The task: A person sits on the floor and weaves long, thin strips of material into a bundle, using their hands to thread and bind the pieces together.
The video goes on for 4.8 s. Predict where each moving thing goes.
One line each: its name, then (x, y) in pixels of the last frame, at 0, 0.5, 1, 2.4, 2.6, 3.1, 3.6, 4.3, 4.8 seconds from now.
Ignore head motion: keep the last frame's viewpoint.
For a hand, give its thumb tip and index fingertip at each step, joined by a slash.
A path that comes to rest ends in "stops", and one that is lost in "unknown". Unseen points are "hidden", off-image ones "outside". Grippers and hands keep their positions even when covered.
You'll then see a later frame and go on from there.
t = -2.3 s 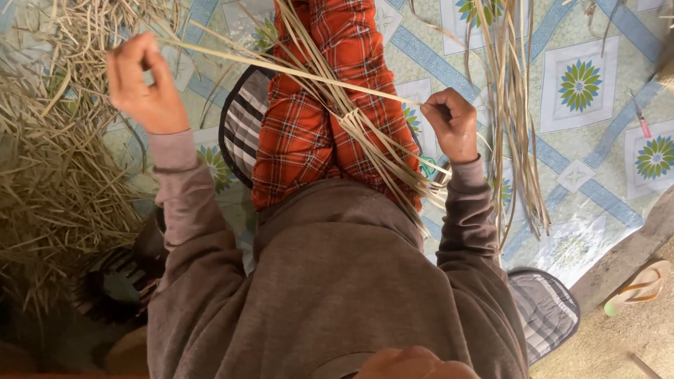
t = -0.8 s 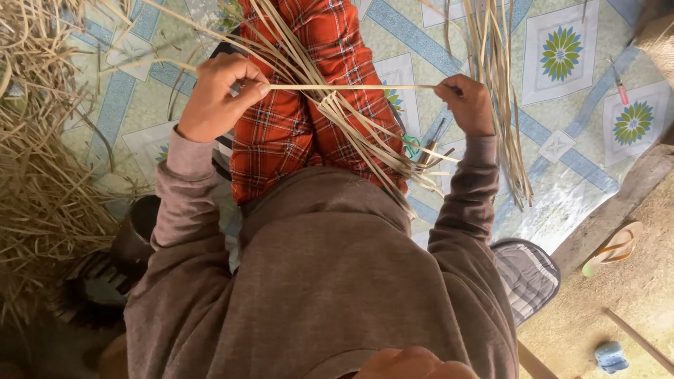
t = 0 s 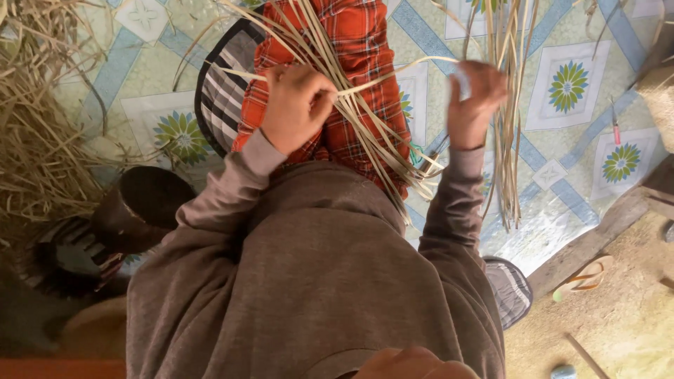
long thin straw strip: (353, 89) (361, 116) (358, 107) (395, 76) (387, 89) (384, 94) (387, 69) (405, 99) (500, 158)
left hand: (333, 89)/(332, 95) (357, 120)/(355, 119) (344, 116)/(347, 111) (400, 87)/(400, 78) (389, 85)/(383, 83) (368, 90)/(369, 95) (303, 22)/(314, 26) (409, 109)/(412, 104) (371, 106)/(378, 99)
right hand: (453, 76)/(458, 66) (360, 117)/(363, 116) (375, 106)/(375, 102) (387, 83)/(394, 82) (387, 95)/(393, 88) (414, 98)/(418, 91) (471, 114)/(473, 112) (417, 109)/(401, 112) (599, 195)/(643, 200)

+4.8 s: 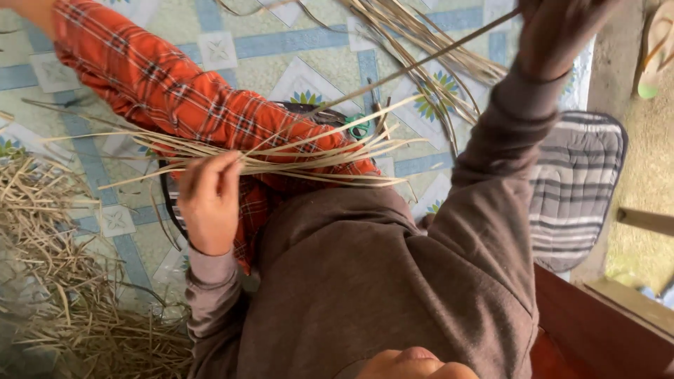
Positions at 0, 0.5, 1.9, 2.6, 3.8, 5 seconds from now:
long thin straw strip: (379, 83) hidden (273, 11) stops
long thin straw strip: hidden hidden hidden (404, 7) (298, 97) (257, 98)
left hand: (241, 162)/(238, 154) (289, 185)/(289, 170) (292, 172)/(295, 162) (293, 171)/(297, 163) (279, 100)/(285, 95) (112, 177)/(136, 178)

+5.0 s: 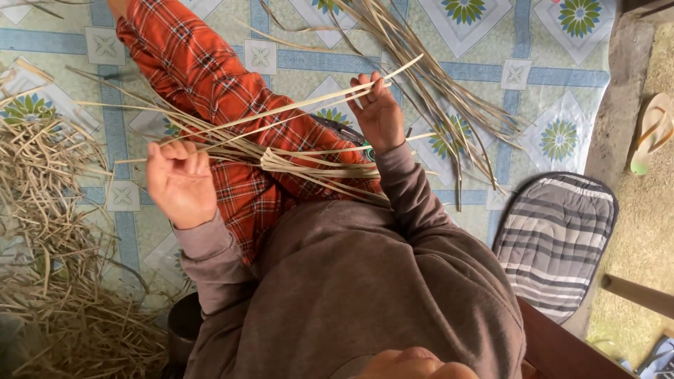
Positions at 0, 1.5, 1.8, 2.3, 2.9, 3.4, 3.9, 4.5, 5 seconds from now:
long thin straw strip: (295, 105) (280, 106) (276, 100) (268, 123) (281, 130) (251, 129) (184, 175) (237, 169) (236, 183)
left hand: (150, 147)/(173, 153) (197, 132)/(191, 133) (210, 134)/(208, 122) (256, 134)/(243, 114) (263, 134)/(252, 125) (212, 119)/(210, 121) (64, 237)/(54, 235) (221, 170)/(217, 164) (223, 168)/(231, 177)
right hand: (382, 80)/(373, 74) (440, 56)/(437, 43) (446, 36)/(462, 16) (277, 126)/(272, 119) (289, 134)/(284, 129) (303, 137)/(296, 132) (304, 121)/(297, 118) (279, 152)/(272, 151) (273, 168)/(266, 165)

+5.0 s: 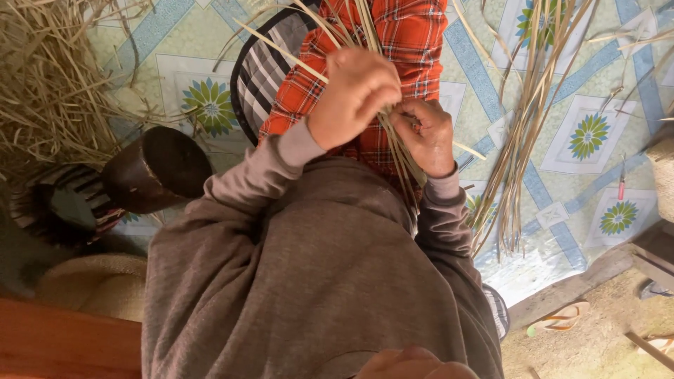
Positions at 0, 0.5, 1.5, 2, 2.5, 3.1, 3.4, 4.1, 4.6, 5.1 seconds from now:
partly woven bundle of straw strips: (386, 114) (386, 114) (386, 114) (386, 114) (386, 114) (383, 105) (383, 105) (394, 99) stops
long thin straw strip: (369, 101) (355, 92) (403, 96) (394, 92) (394, 102) (380, 100) (377, 99) (388, 95) stops
left hand: (405, 89)/(393, 100) (305, 41)/outside (348, 84)/(343, 88) (347, 86)/(346, 87) (390, 100)/(387, 101) (380, 115)/(356, 113) (374, 115)/(355, 87) (393, 107)/(377, 104) (388, 93)/(381, 95) (386, 93)/(381, 99)
right hand: (393, 120)/(395, 113) (400, 120)/(401, 115) (502, 121)/(504, 119) (502, 107)/(506, 97) (397, 107)/(400, 103) (395, 99)/(397, 98) (397, 98)/(399, 99) (396, 93)/(396, 93) (398, 87)/(401, 88) (395, 87)/(397, 88)

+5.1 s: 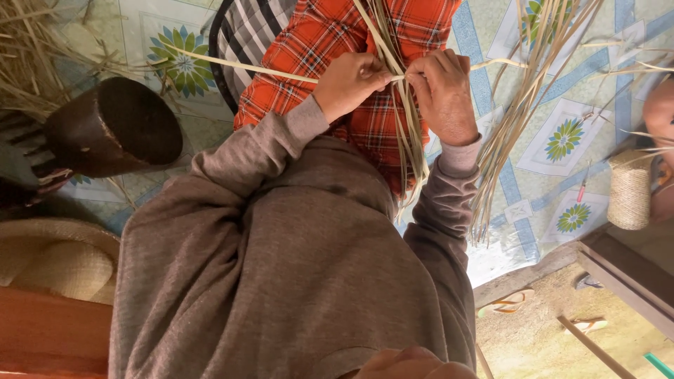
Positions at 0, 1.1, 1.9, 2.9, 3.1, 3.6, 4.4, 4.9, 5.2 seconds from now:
partly woven bundle of straw strips: (400, 82) (402, 77) (403, 73) (395, 71) (397, 70) (395, 73) (396, 72) (397, 69) (399, 75)
long thin straw strip: (398, 78) (401, 73) (402, 70) (405, 66) (403, 67) (396, 67) (401, 68) (399, 67) (405, 71)
left hand: (392, 78)/(384, 84) (391, 75)/(396, 72) (394, 73)/(396, 67) (388, 67)/(385, 66) (390, 66)/(388, 66) (387, 69)/(385, 70) stops
right hand: (406, 75)/(410, 76) (410, 70)/(411, 71) (411, 67)/(413, 70) (665, 50)/(665, 50) (516, 45)/(520, 46) (401, 81)/(401, 74) (396, 89)/(393, 78) (402, 48)/(399, 51) (436, 27)/(433, 20)

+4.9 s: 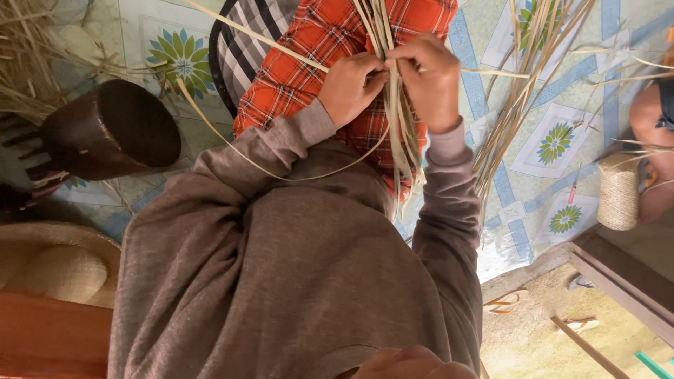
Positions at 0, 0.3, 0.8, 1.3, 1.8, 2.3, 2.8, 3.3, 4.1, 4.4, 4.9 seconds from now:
partly woven bundle of straw strips: (391, 72) (393, 78) (393, 77) (392, 77) (392, 79) (393, 81) (398, 76) (398, 74) (395, 82) (392, 84) (396, 91)
long thin straw strip: (393, 71) (398, 74) (396, 75) (399, 73) (399, 76) (401, 77) (404, 73) (406, 73) (403, 83) (388, 94) (389, 98)
left hand: (385, 77)/(381, 75) (384, 78)/(383, 76) (384, 79)/(382, 75) (387, 78)/(380, 76) (389, 76)/(380, 76) (391, 78)/(380, 81) (394, 82)/(396, 71) (397, 75)/(394, 69) (390, 78)/(387, 72) (384, 76)/(387, 66) (396, 83)/(393, 80)
right hand: (395, 52)/(392, 54) (428, 31)/(425, 24) (399, 57)/(394, 52) (394, 107)/(397, 100) (386, 105)/(390, 99) (396, 101)/(399, 95) (402, 82)/(405, 85) (450, 41)/(454, 28) (414, 71)/(414, 84) (384, 104)/(391, 108) (375, 113)/(386, 111)

